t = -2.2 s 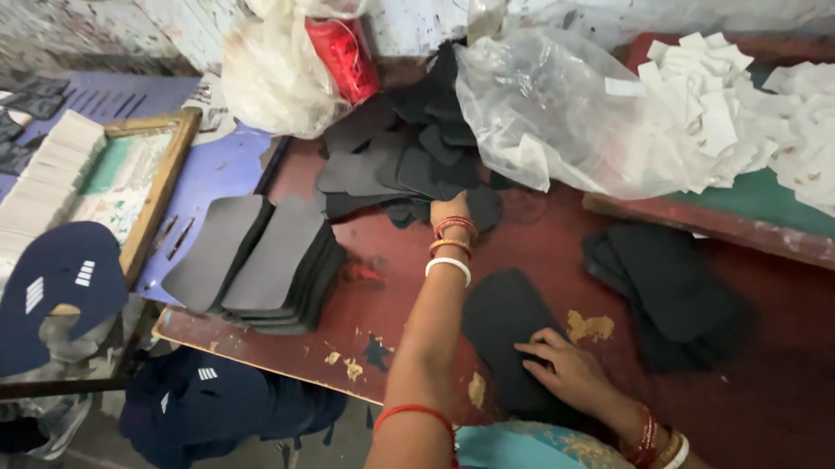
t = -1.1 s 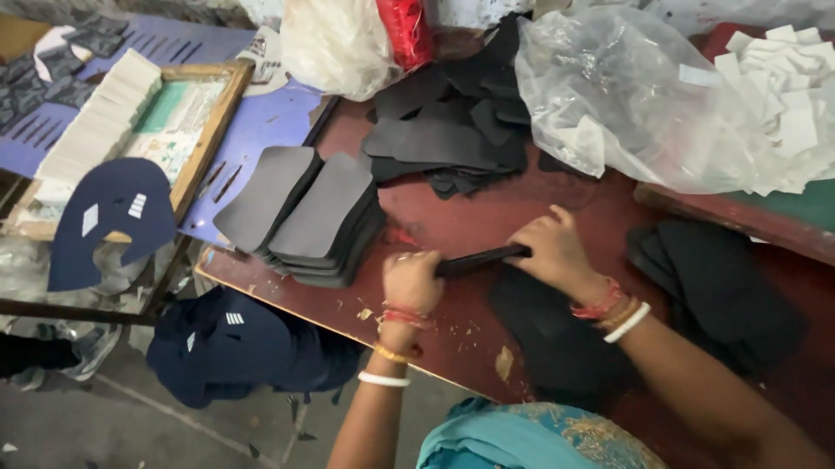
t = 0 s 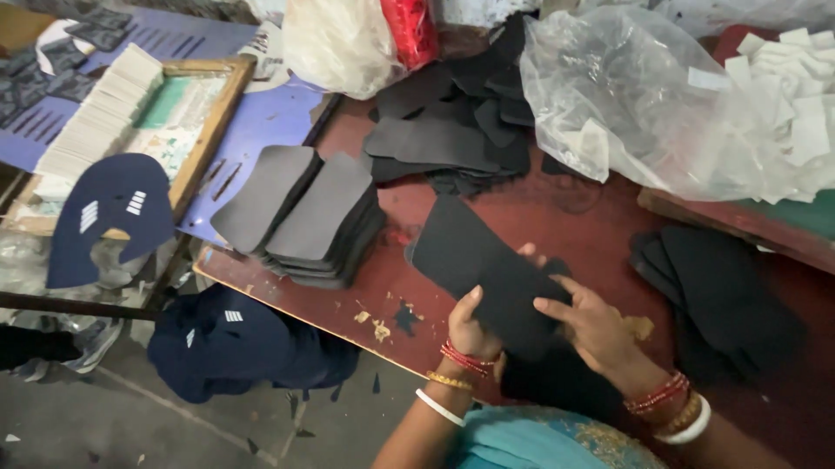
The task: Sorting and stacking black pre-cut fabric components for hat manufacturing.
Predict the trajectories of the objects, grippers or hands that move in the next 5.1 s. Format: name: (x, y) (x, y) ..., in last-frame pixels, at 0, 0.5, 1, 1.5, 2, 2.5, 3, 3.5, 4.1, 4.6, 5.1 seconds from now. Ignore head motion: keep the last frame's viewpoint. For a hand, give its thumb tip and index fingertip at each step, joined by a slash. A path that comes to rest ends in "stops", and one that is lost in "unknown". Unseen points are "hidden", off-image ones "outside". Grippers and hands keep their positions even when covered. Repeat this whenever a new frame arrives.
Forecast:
bunch of black fabric pieces: (489, 276) (493, 301) (523, 325) (517, 331) (519, 318) (515, 312) (532, 320) (550, 320) (545, 311) (554, 325) (534, 317)
black fabric piece: hidden hidden hidden hidden hidden hidden hidden hidden (551, 299) (742, 291) (730, 303)
left hand: (478, 288)/(519, 248) (485, 327)/(522, 282) (527, 351)/(537, 329) (508, 344)/(530, 322) (512, 324)/(538, 318) (516, 322)/(534, 313) (530, 329)/(547, 315) (553, 337)/(568, 320) (546, 331)/(557, 317) (538, 330)/(560, 324) (524, 323)/(553, 297)
right hand: (541, 302)/(529, 283) (546, 380)/(554, 342) (551, 317)/(569, 310) (562, 318)/(566, 290) (573, 308)/(570, 282) (584, 371)/(556, 360) (589, 319)/(606, 309) (595, 331)/(619, 286) (568, 329)/(592, 292) (720, 300)/(752, 269) (603, 301)/(615, 285)

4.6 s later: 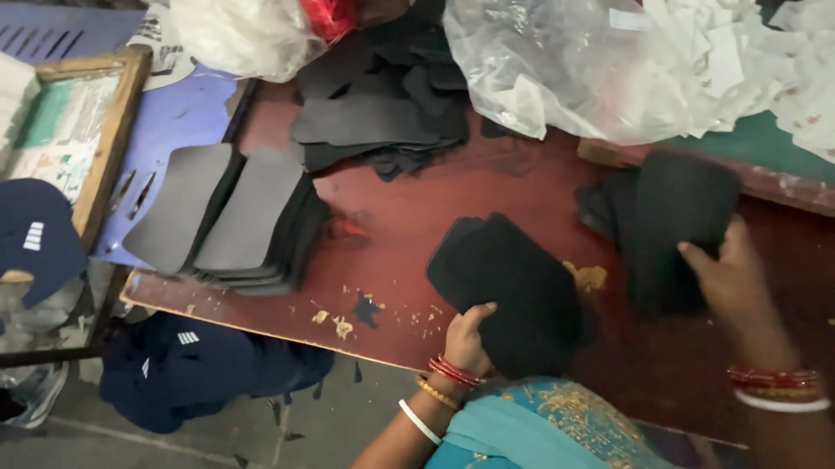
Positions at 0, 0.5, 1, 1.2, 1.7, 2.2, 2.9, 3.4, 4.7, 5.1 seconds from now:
bunch of black fabric pieces: (506, 297) (483, 295) (482, 296) (464, 278) (473, 276) (514, 288) (491, 290) (491, 288) (488, 284) hidden
black fabric piece: (678, 232) (669, 246) hidden hidden hidden hidden hidden hidden hidden hidden
black fabric piece: hidden (533, 220) (675, 251) (675, 251) hidden hidden hidden hidden hidden hidden
black fabric piece: hidden hidden (500, 292) (514, 286) (534, 268) hidden hidden hidden hidden hidden
left hand: (491, 306)/(512, 294) (474, 303)/(499, 271) (477, 306)/(494, 285) (473, 299)/(492, 280) (483, 293)/(483, 276) (508, 308)/(509, 281) (476, 288)/(483, 285) (454, 288)/(463, 321) (471, 297)/(484, 278) (450, 245)/(438, 226)
right hand: (659, 245)/(686, 208) (551, 263)/(562, 244) (525, 293)/(529, 278) (548, 268)/(548, 266) (572, 333)/(561, 307) (595, 311)/(579, 273) (510, 284)/(524, 273) (536, 262)/(538, 259) (542, 283)/(533, 267) (667, 258)/(684, 239)

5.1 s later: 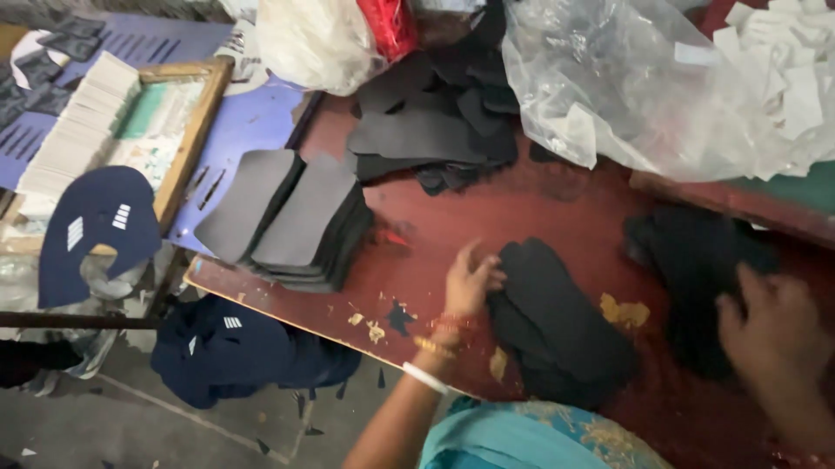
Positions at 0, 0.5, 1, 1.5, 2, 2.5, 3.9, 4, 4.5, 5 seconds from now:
thick bunch of black fabric pieces: (417, 139) (417, 127) (433, 187) (427, 211) (422, 181) (447, 194) (434, 191) (430, 187) (435, 218) (449, 296)
left hand: (489, 260)/(479, 241) (430, 140)/(434, 119) (441, 246)/(441, 212) (431, 243)/(420, 233) (434, 229)/(383, 169) (438, 230)/(423, 205) (437, 235)/(428, 185) (441, 226)/(412, 181) (440, 234)/(429, 209) (402, 295)/(448, 259)
right hand: (718, 305)/(740, 288) (703, 319)/(703, 314) (527, 234)/(525, 223) (423, 205)/(448, 166) (492, 209)/(480, 174) (517, 214)/(504, 183) (507, 217)/(496, 162) (499, 214)/(493, 160) (524, 229)/(520, 205) (556, 311)/(541, 287)

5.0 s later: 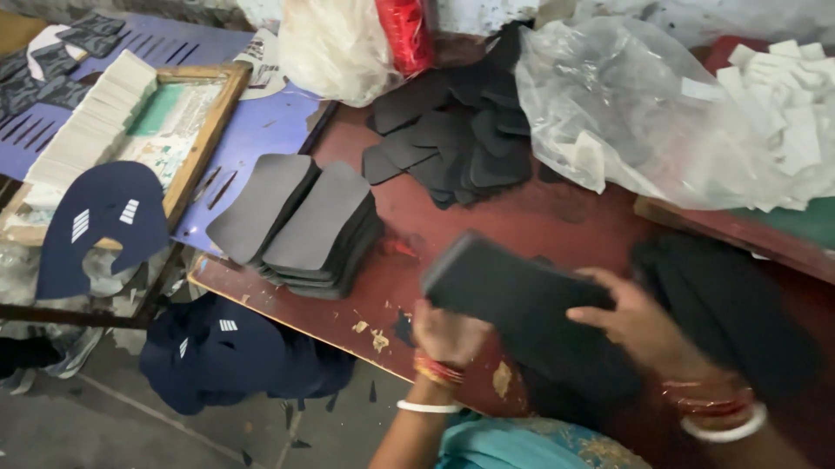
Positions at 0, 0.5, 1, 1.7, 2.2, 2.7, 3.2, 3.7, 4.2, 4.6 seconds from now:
thick bunch of black fabric pieces: (519, 297) (549, 346) (518, 343) (515, 341) (504, 334) (535, 343) (533, 347) (506, 340) (526, 342) (504, 341)
left hand: (431, 303)/(475, 269) (539, 362)/(596, 338) (494, 353)/(520, 342) (517, 354)/(527, 330) (507, 346)/(522, 321) (525, 353)/(536, 338) (522, 361)/(545, 324) (502, 350)/(514, 320) (517, 355)/(528, 335) (505, 350)/(519, 314)
right hand: (580, 322)/(565, 298) (578, 322)/(546, 292) (543, 324)/(553, 318) (537, 366)/(539, 344) (601, 324)/(609, 320) (562, 346)/(575, 308) (655, 326)/(658, 299) (626, 306)/(633, 283) (632, 311)/(639, 281) (611, 313)/(620, 282)

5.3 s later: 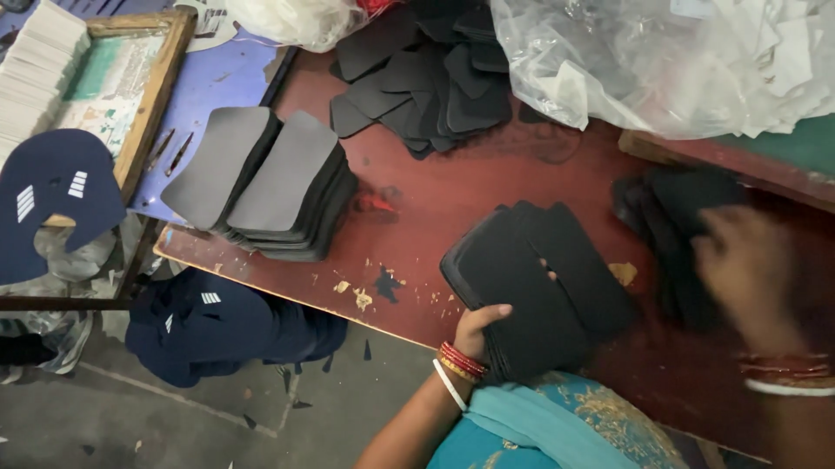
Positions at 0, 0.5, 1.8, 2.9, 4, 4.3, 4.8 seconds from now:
thick bunch of black fabric pieces: (511, 300) (484, 296) (525, 288) (456, 286) (532, 282) (533, 287) (515, 280)
black fabric piece: hidden (557, 268) (732, 238) (732, 238) hidden hidden hidden
left hand: (500, 310)/(520, 278) (488, 300)/(503, 268) (525, 301)/(537, 282) (455, 297)/(477, 256) (521, 274)/(542, 261) (510, 283)/(541, 268) (501, 280)/(522, 266)
right hand: (701, 238)/(705, 211) (585, 264)/(590, 239) (551, 290)/(561, 250) (590, 267)/(599, 234) (579, 281)/(583, 242) (672, 254)/(677, 217) (529, 283)/(548, 234)

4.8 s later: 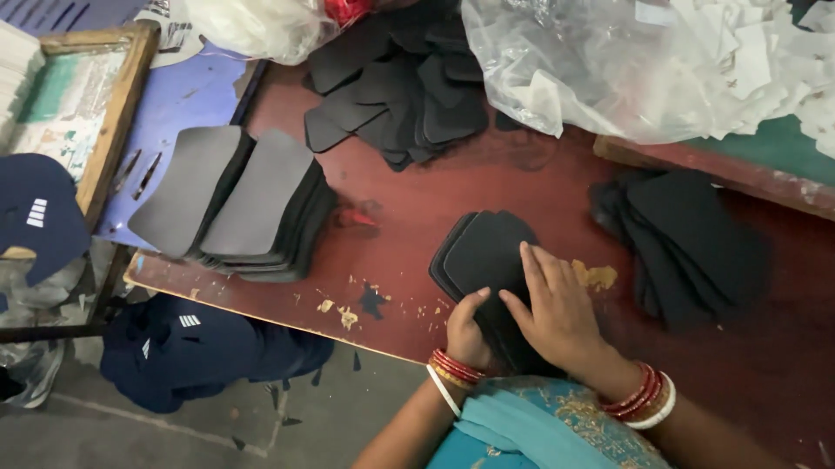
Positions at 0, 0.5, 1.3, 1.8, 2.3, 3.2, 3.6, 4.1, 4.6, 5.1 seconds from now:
thick bunch of black fabric pieces: (493, 289) (447, 286) (490, 290) (480, 291) (466, 291) (450, 295) (450, 291) (484, 293) hidden hidden
stack of black fabric pieces: (542, 276) (542, 276) (542, 276) (542, 276) (542, 276) (542, 276) (542, 276) (542, 276) (542, 276) (488, 334)
black fabric piece: hidden hidden (731, 198) (692, 238) (692, 238) (692, 238) (692, 238) (692, 238) hidden hidden
left hand: (480, 290)/(500, 274) (444, 287)/(459, 272) (457, 278)/(484, 269) (461, 283)/(482, 270) (452, 281)/(480, 265) (420, 279)/(446, 261) (429, 286)/(434, 267) (453, 281)/(471, 281) (453, 302)/(436, 283) (500, 292)/(472, 272)
right hand: (507, 293)/(525, 244) (549, 283)/(555, 244) (697, 230)/(712, 222) (500, 307)/(509, 258) (498, 312)/(498, 267) (550, 283)/(564, 238) (560, 294)/(549, 271) (585, 267)/(588, 260) (581, 260)/(592, 234) (537, 284)/(540, 263)

